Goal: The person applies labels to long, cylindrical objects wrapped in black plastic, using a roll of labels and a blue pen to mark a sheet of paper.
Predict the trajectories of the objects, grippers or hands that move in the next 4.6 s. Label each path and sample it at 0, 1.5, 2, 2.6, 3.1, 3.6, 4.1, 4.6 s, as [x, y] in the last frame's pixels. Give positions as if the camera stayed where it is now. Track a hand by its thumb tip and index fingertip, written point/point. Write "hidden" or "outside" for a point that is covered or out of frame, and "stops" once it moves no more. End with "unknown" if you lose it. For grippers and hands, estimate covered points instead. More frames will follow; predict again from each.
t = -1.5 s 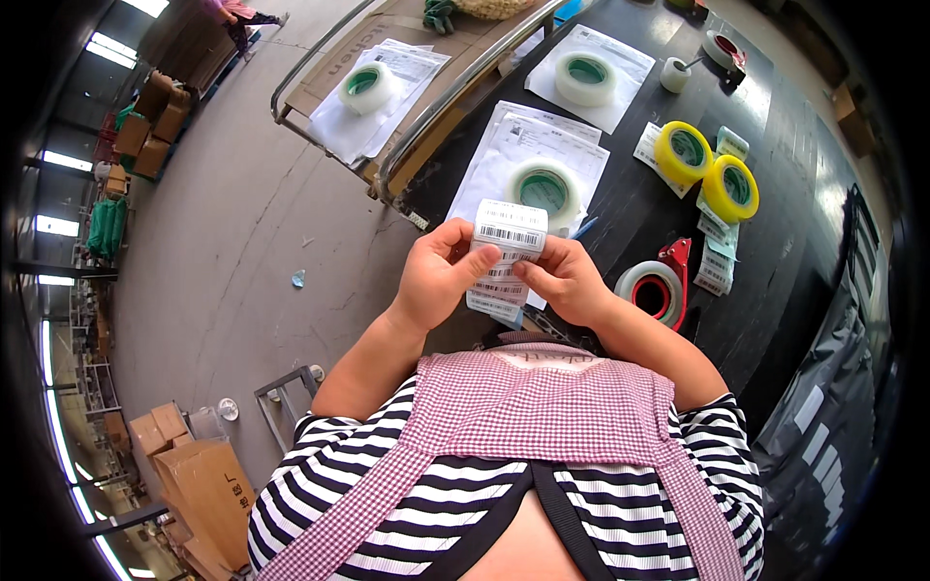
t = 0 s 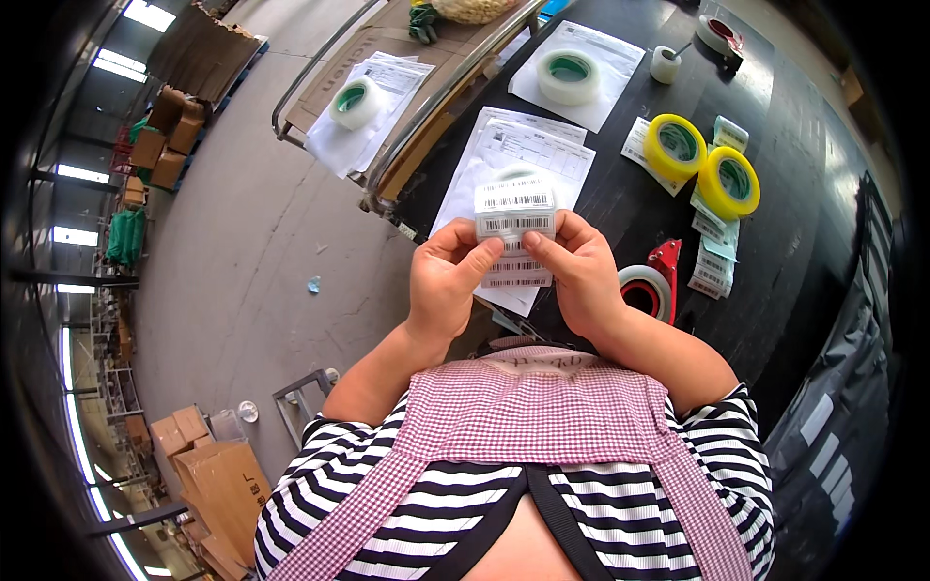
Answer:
strip of barcode labels: [514, 232] [465, 153] [469, 150] [471, 151] [471, 152] [465, 151] [521, 205] [548, 397]
blue pen: hidden [662, 207] [615, 191] [610, 203] [606, 205] [582, 238] [581, 210] [581, 210]
left hand: [496, 242]/[497, 233] [475, 188]/[486, 177] [477, 187]/[488, 182] [478, 188]/[487, 182] [479, 191]/[487, 183] [472, 179]/[482, 169] [516, 243]/[534, 232] [595, 463]/[607, 461]
right hand: [531, 235]/[532, 235] [625, 189]/[631, 188] [585, 177]/[596, 182] [581, 189]/[592, 193] [578, 190]/[590, 193] [586, 219]/[582, 213] [555, 271]/[563, 262] [596, 477]/[600, 469]

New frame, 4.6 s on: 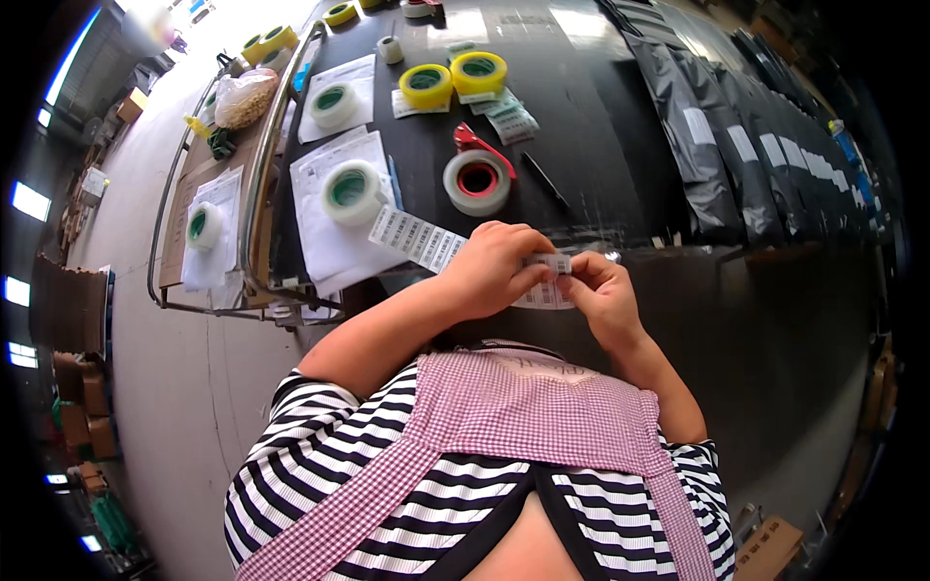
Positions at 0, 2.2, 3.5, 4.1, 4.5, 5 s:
strip of barcode labels: [455, 254] [709, 196] [717, 170] [732, 165] [703, 160] [708, 165]
left hand: [542, 262]/[548, 250] [722, 185]/[711, 180] [719, 148]/[710, 154] [740, 159]/[724, 160] [667, 184]/[647, 156] [729, 153]/[722, 149]
right hand: [564, 279]/[559, 273] [687, 97]/[683, 93] [721, 120]/[718, 124] [738, 155]/[732, 139] [741, 150]/[731, 131] [735, 157]/[731, 148]

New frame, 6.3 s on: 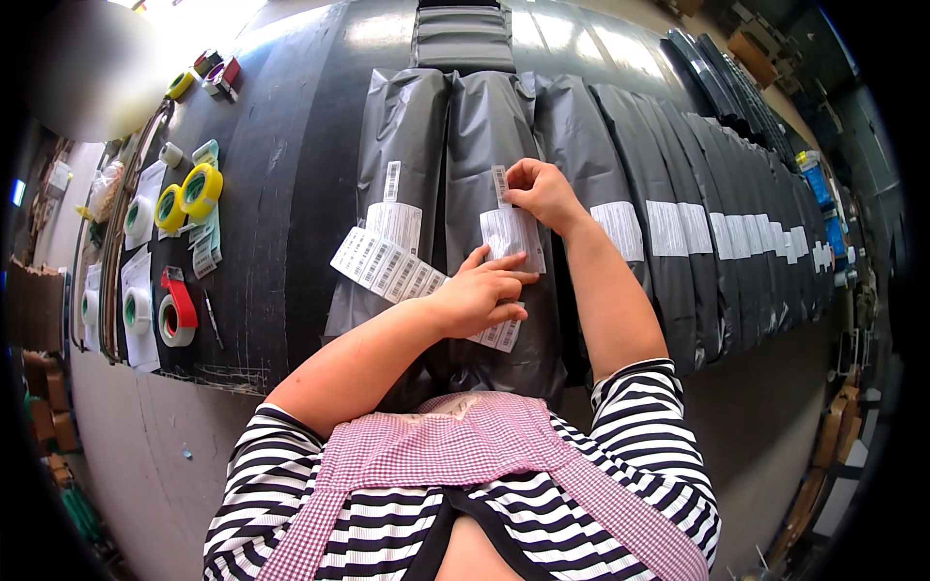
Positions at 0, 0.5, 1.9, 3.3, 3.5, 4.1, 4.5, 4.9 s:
strip of barcode labels: [421, 282] [425, 280] [520, 285] [560, 290] [581, 280] [605, 257] [595, 266] [591, 266]
small barcode sticker: hidden hidden hidden hidden [656, 252] [664, 177] [646, 182] [642, 182]
left hand: [524, 318]/[497, 312] [524, 315]/[502, 308] [621, 317]/[608, 306] [633, 261]/[621, 262] [645, 258]/[634, 253] [674, 280]/[663, 270] [666, 294]/[655, 288] [662, 293]/[653, 288]
right hand: [504, 196]/[505, 184] [509, 160]/[530, 152] [618, 190]/[616, 182] [644, 268]/[635, 250] [654, 275]/[656, 257] [660, 182]/[657, 178] [643, 188]/[643, 182] [637, 193]/[643, 179]

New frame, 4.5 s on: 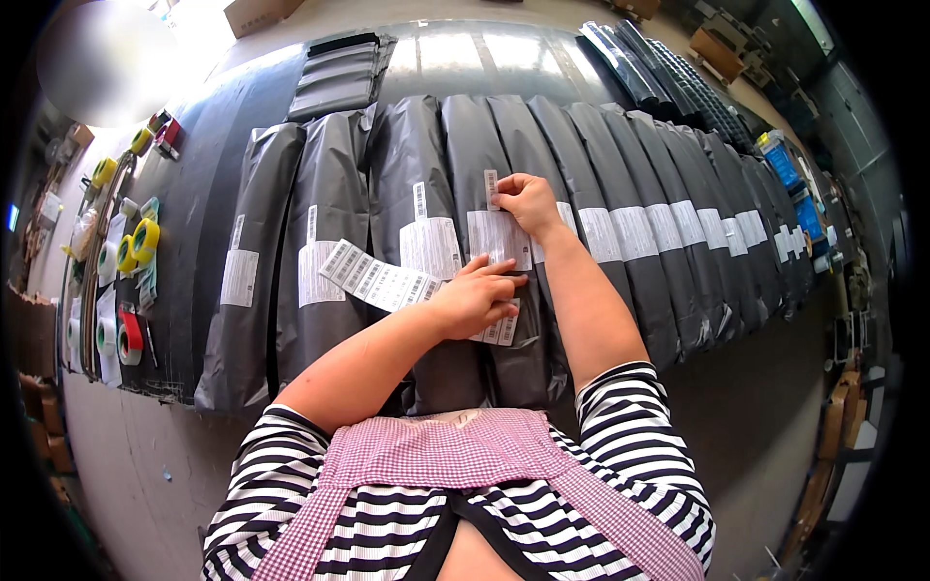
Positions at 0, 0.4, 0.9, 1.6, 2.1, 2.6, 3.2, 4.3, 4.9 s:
strip of barcode labels: [416, 289] [412, 289] [413, 289] [468, 319] [487, 305] [493, 308] hidden [536, 298] [514, 284]
small barcode sticker: hidden hidden hidden [546, 286] [536, 183] [519, 183] [519, 190] [535, 187] [535, 187]
small barcode sticker: hidden hidden hidden hidden hidden hidden hidden [628, 271] [620, 230]
left hand: [512, 312]/[499, 307] [509, 312]/[498, 306] [511, 309]/[507, 300] [536, 290]/[526, 280] [573, 308]/[565, 297] [573, 305]/[568, 294] unknown
right hand: [492, 197]/[493, 190] [487, 204]/[496, 187] [501, 170]/[519, 173] [550, 299]/[554, 289] [539, 188]/[538, 181] [522, 189]/[522, 182] [518, 173]/[538, 158] [617, 281]/[614, 266] [606, 231]/[604, 231]

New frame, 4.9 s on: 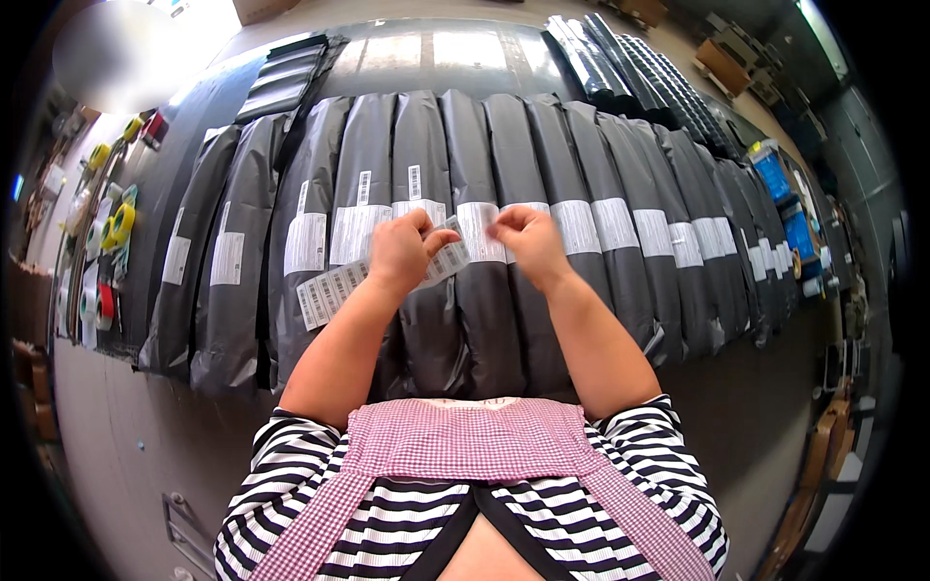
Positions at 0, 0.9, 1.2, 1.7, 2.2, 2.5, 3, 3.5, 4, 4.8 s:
strip of barcode labels: [372, 279] [404, 293] [405, 292] [406, 290] [405, 291] [424, 290] [478, 287] [469, 285] stops
small barcode sticker: [491, 227] [473, 185] [473, 184] [469, 188] [477, 185] stops
small barcode sticker: hidden hidden hidden hidden hidden [512, 261] [553, 261] [521, 184] stops
left hand: [454, 239]/[427, 247] [487, 293]/[474, 289] unknown
right hand: [487, 228]/[490, 228] [472, 190]/[472, 192] [471, 195]/[473, 191] [467, 169]/[485, 163] [478, 216]/[496, 184] [508, 283]/[515, 270] [556, 258]/[561, 257] [518, 187]/[521, 180] [515, 191]/[518, 182] [511, 206]/[524, 165]

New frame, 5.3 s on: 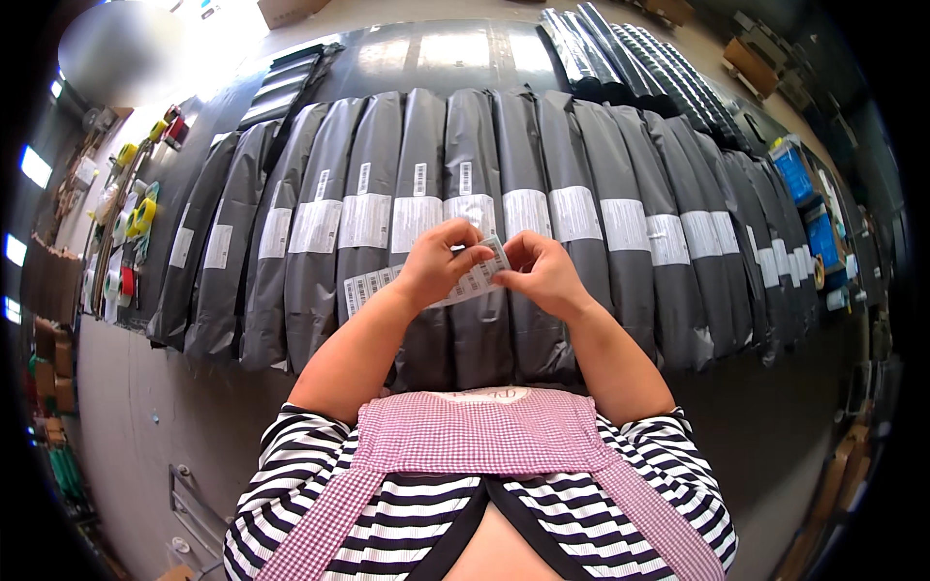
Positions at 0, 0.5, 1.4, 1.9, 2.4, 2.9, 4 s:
strip of barcode labels: [429, 285] [455, 285] [471, 276] [470, 277] [474, 275] [542, 271] [527, 277]
small barcode sticker: [496, 251] [523, 255] [516, 177] stops
small barcode sticker: hidden hidden hidden hidden hidden [585, 239] [557, 175]
left hand: [488, 258]/[476, 253] [505, 255]/[493, 252] [546, 283]/[536, 278] [547, 285]/[537, 278] [546, 273]/[537, 269] [575, 244]/[563, 236] [596, 280]/[579, 276]
right hand: [497, 275]/[500, 260] [530, 259]/[532, 256] [519, 187]/[521, 178] [514, 165]/[534, 154] [539, 211]/[550, 183] [587, 257]/[590, 253] [558, 181]/[564, 164]

